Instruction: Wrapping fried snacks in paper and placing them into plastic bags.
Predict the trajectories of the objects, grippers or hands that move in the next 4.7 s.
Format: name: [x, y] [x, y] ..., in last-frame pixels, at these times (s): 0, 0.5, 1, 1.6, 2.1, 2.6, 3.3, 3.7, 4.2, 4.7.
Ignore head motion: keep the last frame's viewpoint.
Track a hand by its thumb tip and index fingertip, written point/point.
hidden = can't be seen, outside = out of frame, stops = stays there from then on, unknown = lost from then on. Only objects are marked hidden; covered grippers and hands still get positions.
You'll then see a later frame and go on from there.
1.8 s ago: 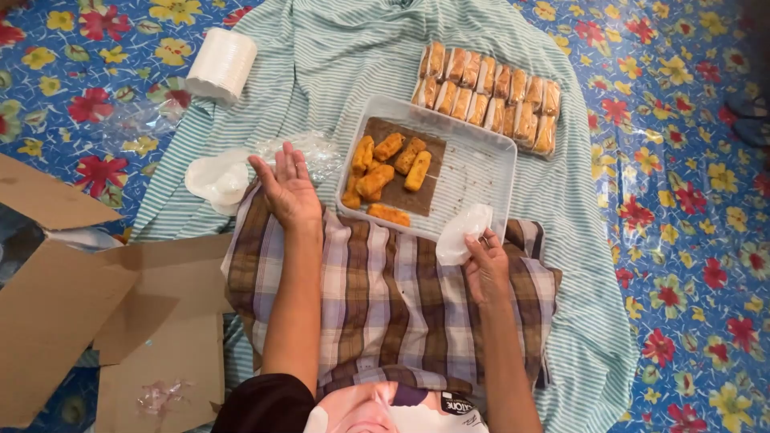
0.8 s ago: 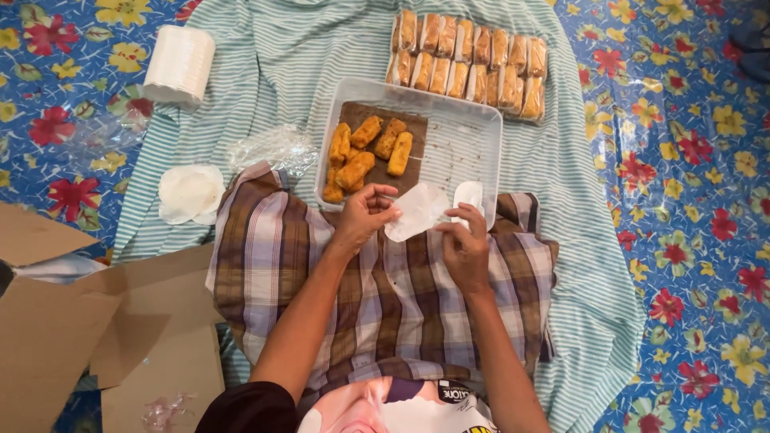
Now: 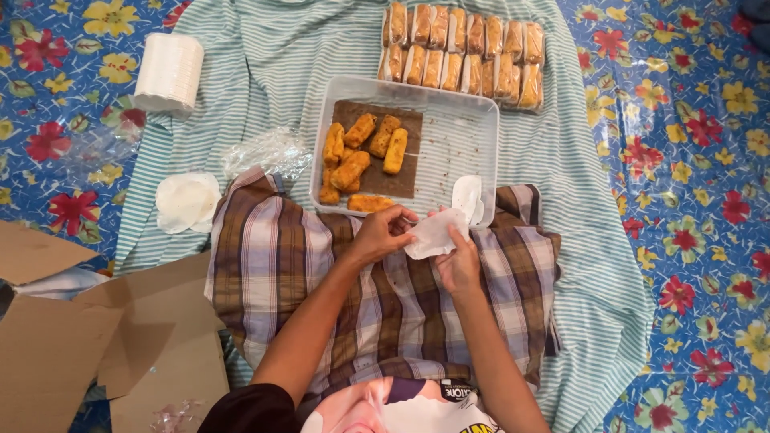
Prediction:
white oval paper liner: [436, 233] [474, 227] [463, 226] [392, 186] [351, 161] [355, 159] [358, 160] [372, 160] [371, 154] [376, 150]
golden oblong fried snack: [396, 150] [396, 150] [396, 150] [396, 150] [396, 151] [398, 152] [407, 163] [412, 157] [387, 168] [389, 167]
left hand: [417, 238]/[416, 218] [404, 217]/[402, 207] [412, 206]/[409, 197] [381, 177]/[379, 177] [346, 160]/[344, 159] [347, 159]/[345, 158] [347, 160]/[346, 159] [361, 160]/[360, 160] [368, 163]/[375, 162] [369, 164]/[377, 161]
right hand: [446, 219]/[442, 212] [491, 218]/[486, 203] [484, 211]/[468, 197] [423, 165]/[417, 161] [382, 158]/[410, 127] [381, 162]/[403, 127] [395, 166]/[411, 137] [396, 164]/[417, 126] [367, 185]/[386, 138] [368, 180]/[394, 137]

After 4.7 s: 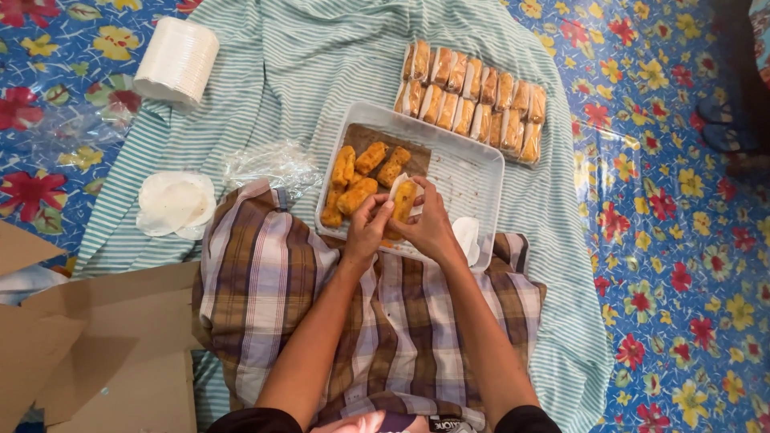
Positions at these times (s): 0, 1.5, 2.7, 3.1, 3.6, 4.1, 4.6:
white oval paper liner: [397, 189] [428, 248] [429, 233] [428, 238] [432, 248] [440, 260] [446, 258]
golden oblong fried snack: [403, 204] [426, 232] [427, 227] [425, 232] [428, 242] [434, 254] [442, 254]
left hand: [387, 200]/[394, 198] [415, 250]/[412, 224] [427, 250]/[413, 220] [424, 252]/[414, 227] [423, 258]/[421, 235] [425, 271]/[426, 246] [429, 266]/[429, 247]
right hand: [388, 218]/[417, 179] [465, 223]/[433, 212] [468, 222]/[434, 205] [468, 225]/[430, 213] [471, 230]/[436, 219] [441, 254]/[446, 247] [474, 253]/[469, 241]

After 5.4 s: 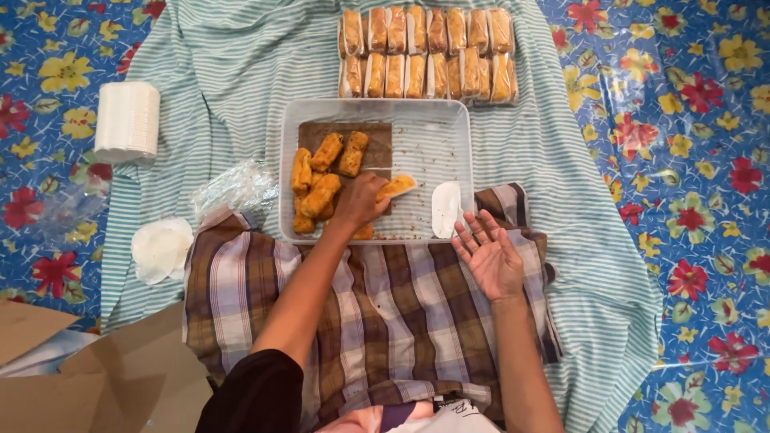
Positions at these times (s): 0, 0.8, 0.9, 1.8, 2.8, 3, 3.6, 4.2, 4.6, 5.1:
thin bunch of white paper liners: [446, 209] [446, 209] [446, 209] [445, 205] [443, 185] [441, 210] [428, 209] stops
left hand: [390, 201]/[387, 184] [401, 217]/[405, 203] [411, 221]/[408, 210] [450, 224]/[430, 218] [422, 206]/[427, 203] [418, 230]/[416, 233] [408, 232]/[408, 230] [375, 214]/[368, 215] [249, 187]/[245, 174] [259, 192]/[249, 168]
right hand: [505, 229]/[484, 213] [535, 239]/[504, 211] [536, 239]/[504, 212] [534, 236]/[499, 209] [490, 225]/[459, 213] [460, 220]/[442, 225] [464, 221]/[461, 208] [484, 230]/[464, 216] [481, 230]/[462, 215] [478, 227]/[460, 211]

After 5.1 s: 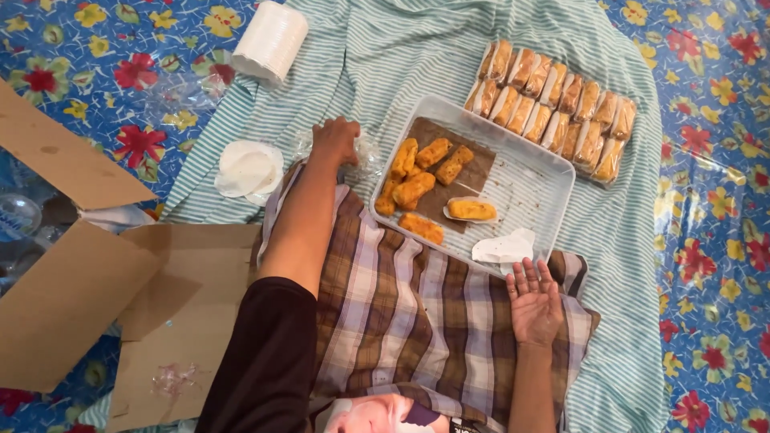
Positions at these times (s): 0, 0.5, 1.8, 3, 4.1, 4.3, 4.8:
small clear plastic bag: hidden [357, 147] [452, 203] [474, 222] [479, 256] [481, 253] [489, 255]
left hand: [354, 161]/[356, 135] [348, 133]/[348, 134] [439, 183]/[438, 178] [433, 195]/[442, 189] [462, 236]/[467, 224] [460, 230]/[462, 220] [457, 226]/[458, 222]
right hand: [558, 284]/[543, 263] [558, 287]/[544, 265] [465, 237]/[464, 227] [496, 256]/[495, 254] [501, 297]/[500, 294] [499, 275]/[500, 269] [536, 269]/[537, 267]

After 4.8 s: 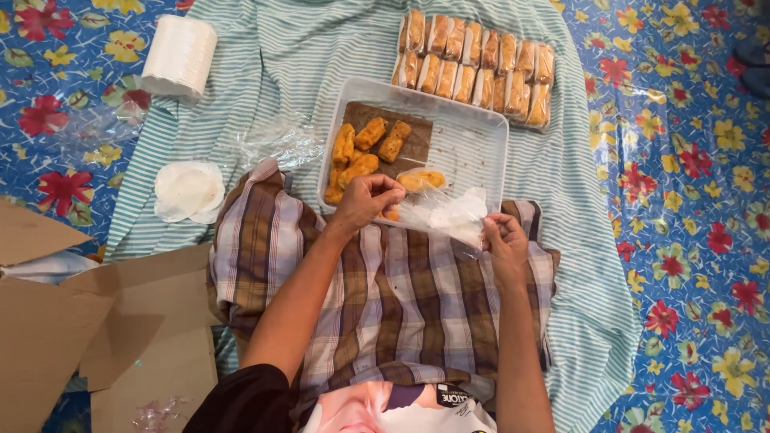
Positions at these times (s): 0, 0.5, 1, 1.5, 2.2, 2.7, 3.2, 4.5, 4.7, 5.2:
small clear plastic bag: [440, 216] [420, 216] [411, 217] [418, 221] [435, 214] [448, 216] [447, 216] [448, 221] [450, 220] [456, 212]
left hand: [402, 195]/[402, 191] [408, 205]/[407, 201] [405, 202]/[405, 200] [406, 206]/[414, 208] [409, 204]/[424, 191] [410, 215]/[423, 203] [409, 217]/[423, 206] [415, 218]/[429, 214] [417, 217]/[432, 213] [419, 209]/[436, 199]
right hand: [488, 220]/[489, 218] [435, 215]/[426, 205] [423, 211]/[422, 211] [424, 210]/[426, 210] [415, 251]/[424, 262] [485, 223]/[482, 221] [487, 222]/[488, 218] [480, 213]/[482, 211] [487, 210]/[489, 208] [502, 213]/[496, 213]

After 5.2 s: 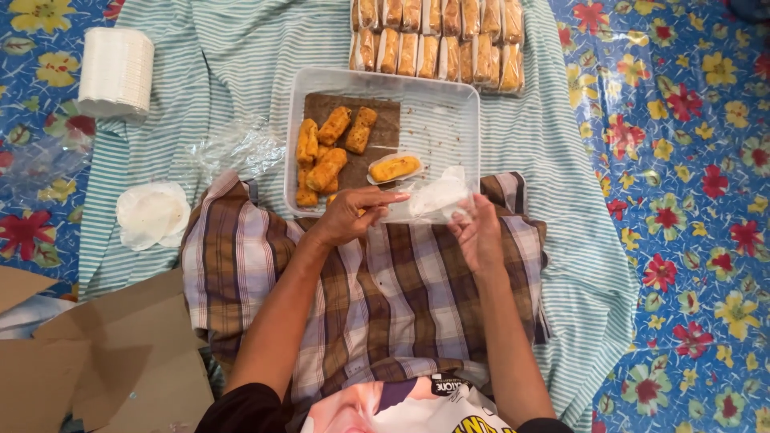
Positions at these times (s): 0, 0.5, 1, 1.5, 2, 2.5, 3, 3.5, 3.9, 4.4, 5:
white oval paper liner: [396, 168] [396, 168] [396, 168] [396, 168] [396, 168] [396, 168] [396, 168] [406, 171] [408, 170] [404, 183] [422, 224]
golden oblong fried snack: [396, 168] [396, 168] [396, 168] [396, 168] [396, 168] [396, 168] [396, 168] [403, 169] [405, 169] [400, 180] [417, 227]
small clear plastic bag: [431, 203] [435, 202] [432, 210] [438, 206] [440, 208] [460, 205] [474, 210] [484, 215] [484, 214] [507, 205] [513, 204]
left hand: [389, 208]/[405, 195] [390, 214]/[397, 183] [403, 226]/[415, 207] [403, 228]/[413, 215] [408, 225]/[415, 214] [323, 160]/[310, 136] [390, 195]/[378, 157] [397, 191]/[391, 147] [397, 182]/[391, 169] [405, 193]/[397, 183] [414, 243]/[418, 217]
right hand: [481, 196]/[475, 196] [472, 217]/[468, 206] [461, 195]/[439, 183] [448, 186]/[437, 184] [448, 188]/[433, 187] [469, 186]/[449, 184] [485, 194]/[463, 188] [498, 201]/[477, 191] [501, 199]/[479, 188] [524, 194]/[499, 180] [528, 193]/[506, 176]

